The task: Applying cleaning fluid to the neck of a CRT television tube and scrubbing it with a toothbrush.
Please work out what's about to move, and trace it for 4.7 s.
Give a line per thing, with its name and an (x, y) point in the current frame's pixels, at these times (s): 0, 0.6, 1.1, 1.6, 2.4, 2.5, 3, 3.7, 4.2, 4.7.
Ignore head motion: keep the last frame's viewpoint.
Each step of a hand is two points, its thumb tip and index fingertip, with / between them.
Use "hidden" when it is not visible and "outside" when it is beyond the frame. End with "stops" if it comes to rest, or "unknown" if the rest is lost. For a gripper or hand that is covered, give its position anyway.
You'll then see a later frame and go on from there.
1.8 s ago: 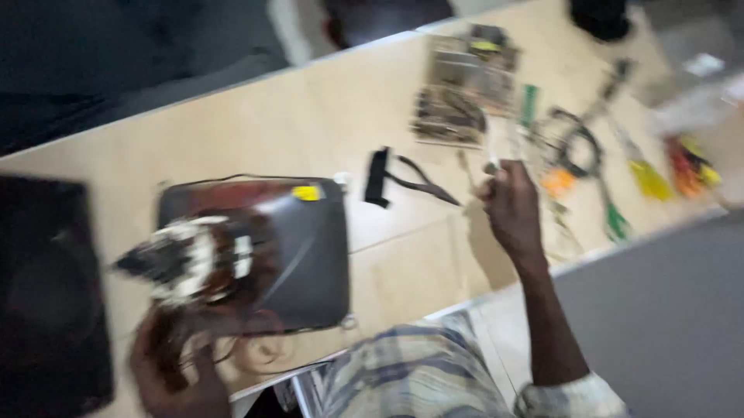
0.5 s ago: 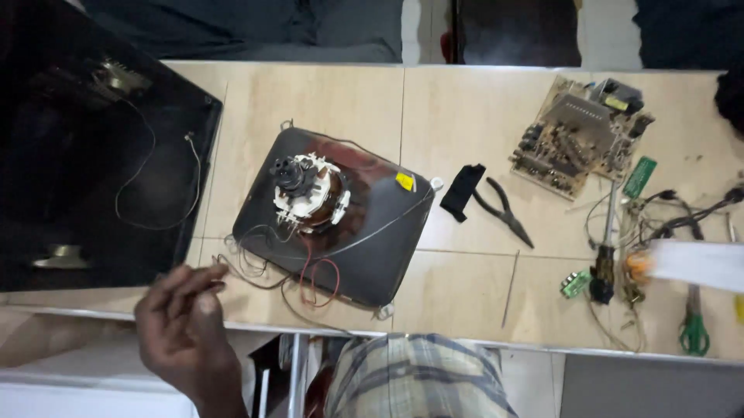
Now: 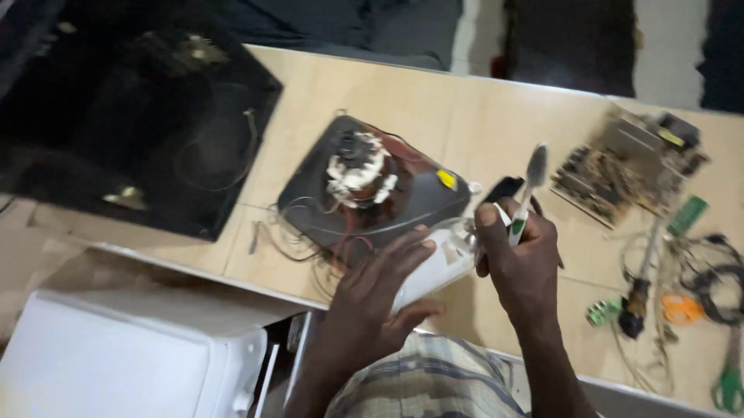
clear bottle with green label and white cap: (432, 264) (356, 259) (321, 256) (321, 242) (324, 230) (302, 216) (147, 93) (129, 42) (141, 73) (155, 82)
white and green toothbrush: (524, 203) (476, 197) (451, 213) (439, 223) (457, 223) (443, 220) (431, 194) (343, 210) (332, 210) (336, 199)
left hand: (438, 308)/(426, 243) (328, 279)/(347, 248) (286, 242)/(318, 240) (293, 232)/(323, 233) (286, 252)/(296, 220) (255, 238)/(267, 202) (123, 113)/(139, 60) (120, 54)/(132, 9) (116, 78)/(137, 41) (131, 86)/(151, 50)
right hand: (487, 203)/(488, 251) (421, 229)/(411, 222) (397, 234)/(391, 218) (369, 247)/(384, 219) (386, 230)/(408, 214) (377, 226)/(396, 212) (378, 208)/(381, 198) (345, 228)/(329, 218) (341, 224)/(339, 208) (343, 219)/(340, 203)

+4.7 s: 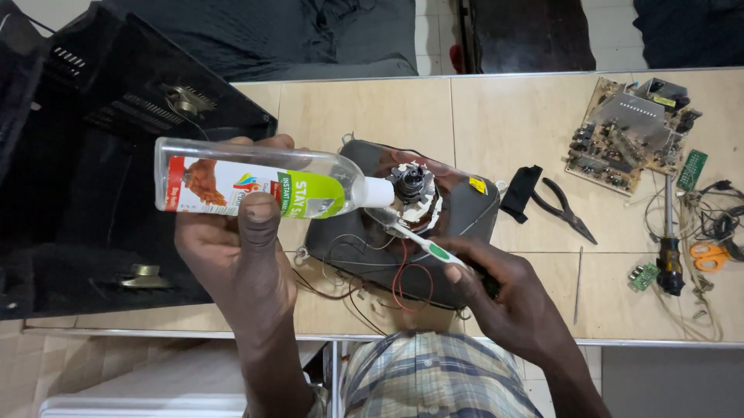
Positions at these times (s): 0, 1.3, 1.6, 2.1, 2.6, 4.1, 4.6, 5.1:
clear bottle with green label and white cap: (265, 181) (245, 187) (259, 174) (259, 176) (256, 181) (264, 180) (272, 267) (273, 257)
white and green toothbrush: (428, 246) (438, 236) (437, 234) (437, 233) (437, 233) (457, 235) (481, 234) (482, 228)
left hand: (265, 199)/(239, 143) (266, 190)/(251, 146) (282, 190)/(261, 137) (279, 182)/(256, 136) (275, 188)/(252, 143) (245, 189)/(241, 155) (257, 293)/(254, 278) (284, 279)/(283, 244)
right hand: (449, 268)/(427, 247) (462, 253)/(448, 232) (461, 252)/(447, 231) (463, 252)/(448, 231) (464, 251)/(449, 230) (486, 253)/(473, 235) (507, 250)/(493, 239) (510, 247)/(494, 231)

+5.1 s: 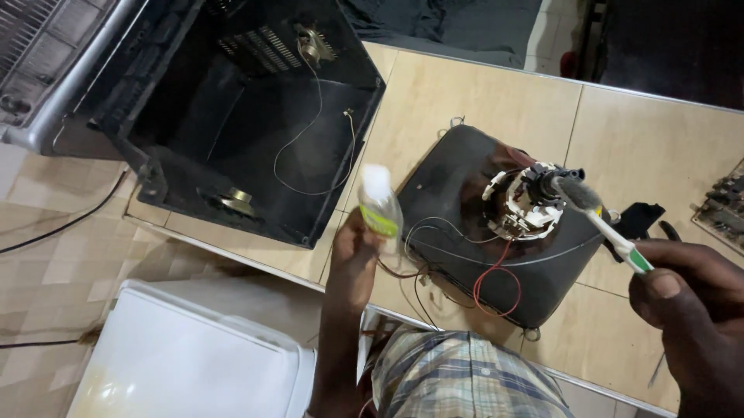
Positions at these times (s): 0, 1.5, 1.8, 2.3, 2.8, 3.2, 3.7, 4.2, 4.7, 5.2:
clear bottle with green label and white cap: (379, 210) (407, 120) stops
white and green toothbrush: (622, 244) (626, 243) (661, 227) (601, 230) (602, 232) (585, 227) (582, 224) (668, 252) (588, 202) (594, 198)
left hand: (379, 235)/(380, 202) (421, 177)/(409, 161) (573, 183)/(549, 141) (597, 185)/(568, 149) (588, 200)/(563, 156) (575, 208)/(559, 160) (577, 203)/(565, 159) (578, 220)/(554, 149) (566, 208)/(549, 149) (567, 210)/(544, 138)
right hand: (659, 273)/(633, 251) (662, 271)/(636, 257) (688, 264)/(664, 232) (603, 266)/(616, 227) (599, 267)/(607, 228) (570, 270)/(588, 229) (573, 266)/(584, 230) (678, 282)/(691, 260) (642, 207)/(627, 195) (642, 206)/(638, 192)

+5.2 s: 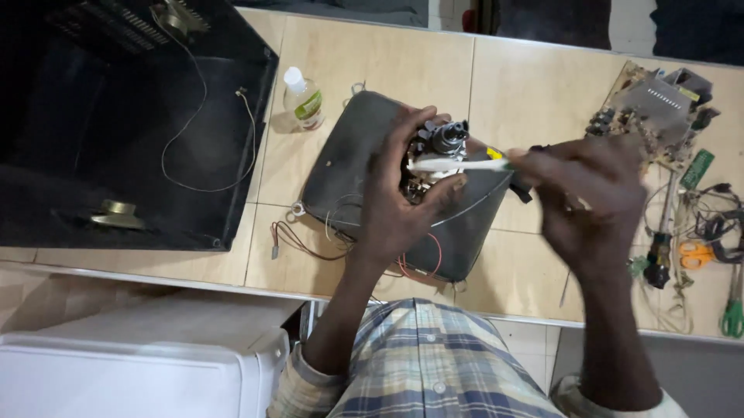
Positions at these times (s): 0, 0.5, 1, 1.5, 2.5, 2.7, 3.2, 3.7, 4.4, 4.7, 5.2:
CRT television tube: (413, 186) (405, 193) (404, 199) (408, 197) (406, 199) (402, 200) (405, 198) (409, 200) (418, 196) (437, 188) (440, 185)
white and green toothbrush: (486, 165) (575, 184) (466, 165) (485, 180) (478, 205) (470, 202) (495, 208) (474, 192) (558, 170) (509, 156) (505, 130)
left hand: (462, 181)/(428, 111) (470, 179)/(424, 127) (452, 207)/(430, 123) (479, 195)/(433, 119) (453, 190)/(423, 137) (467, 186)/(418, 144) (463, 177)/(404, 149) (464, 186)/(412, 150) (464, 180)/(409, 153) (474, 182)/(420, 147) (463, 190)/(421, 141)
right hand: (528, 165)/(521, 154) (606, 191)/(606, 179) (512, 172)/(502, 157) (525, 184)/(516, 177) (511, 223)/(506, 211) (495, 224)/(494, 209) (520, 220)/(519, 206) (510, 198)/(496, 184) (573, 180)/(573, 167) (529, 154)/(523, 144) (527, 102)/(510, 105)

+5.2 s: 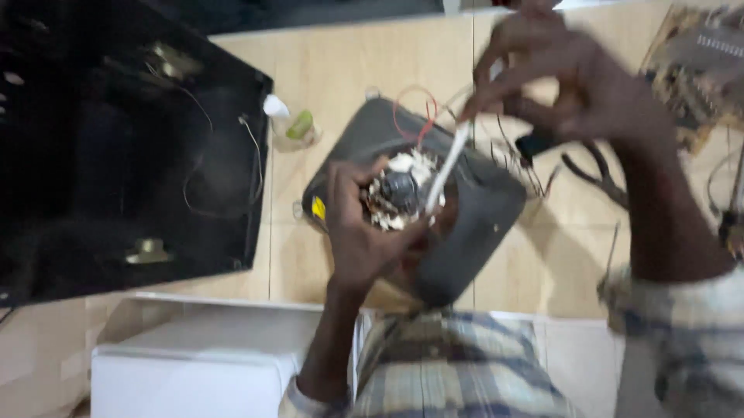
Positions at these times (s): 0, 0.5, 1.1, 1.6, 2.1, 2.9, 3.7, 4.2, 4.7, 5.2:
CRT television tube: (412, 201) (414, 199) (414, 202) (414, 210) (409, 213) (417, 212) (426, 210) (424, 220) (430, 220) (434, 220)
white and green toothbrush: (458, 144) (442, 157) (444, 148) (440, 159) (499, 170) (510, 223) (473, 232) (451, 209) (481, 219) (483, 235)
left hand: (430, 208)/(378, 162) (432, 213)/(380, 180) (429, 212)/(385, 167) (429, 213)/(388, 161) (434, 217)/(386, 171) (437, 210)/(390, 161) (435, 211)/(393, 164) (437, 212)/(388, 177) stops
right hand: (480, 110)/(459, 116) (458, 109)/(436, 128) (462, 105)/(440, 111) (459, 112)/(442, 112) (534, 175)/(521, 155) (522, 255)/(527, 222) (483, 264)/(483, 232) (464, 263)/(467, 228) (500, 252)/(499, 223) (503, 254)/(501, 224)

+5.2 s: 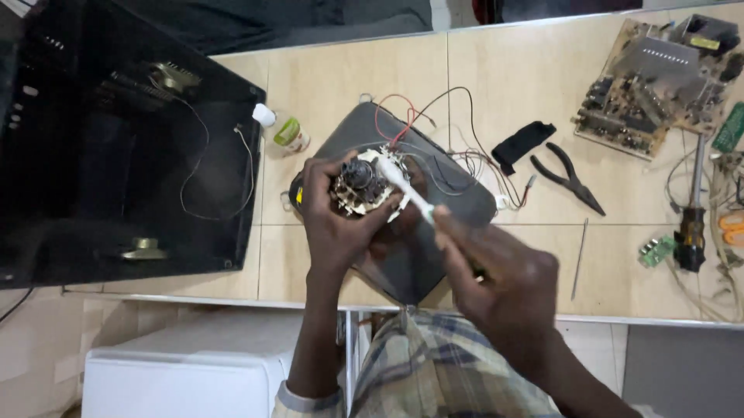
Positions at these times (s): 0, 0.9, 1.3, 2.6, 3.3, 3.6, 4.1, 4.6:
CRT television tube: (389, 201) (392, 199) (389, 200) (365, 207) (369, 210) (363, 214) (355, 219) (357, 222)
white and green toothbrush: (424, 208) (457, 204) (451, 200) (401, 234) (420, 231) (406, 243) (427, 262) (399, 240)
left hand: (393, 193)/(347, 166) (403, 196)/(347, 170) (404, 193)/(342, 171) (385, 203)/(333, 158) (381, 211)/(323, 166) (389, 206)/(329, 155) (393, 210)/(325, 168) (398, 205)/(322, 180)
right hand: (443, 224)/(438, 197) (492, 213)/(458, 202) (471, 224)/(457, 193) (405, 264)/(401, 235) (427, 263)/(428, 240) (415, 274)/(413, 252) (443, 304)/(439, 279) (403, 276)/(405, 256)

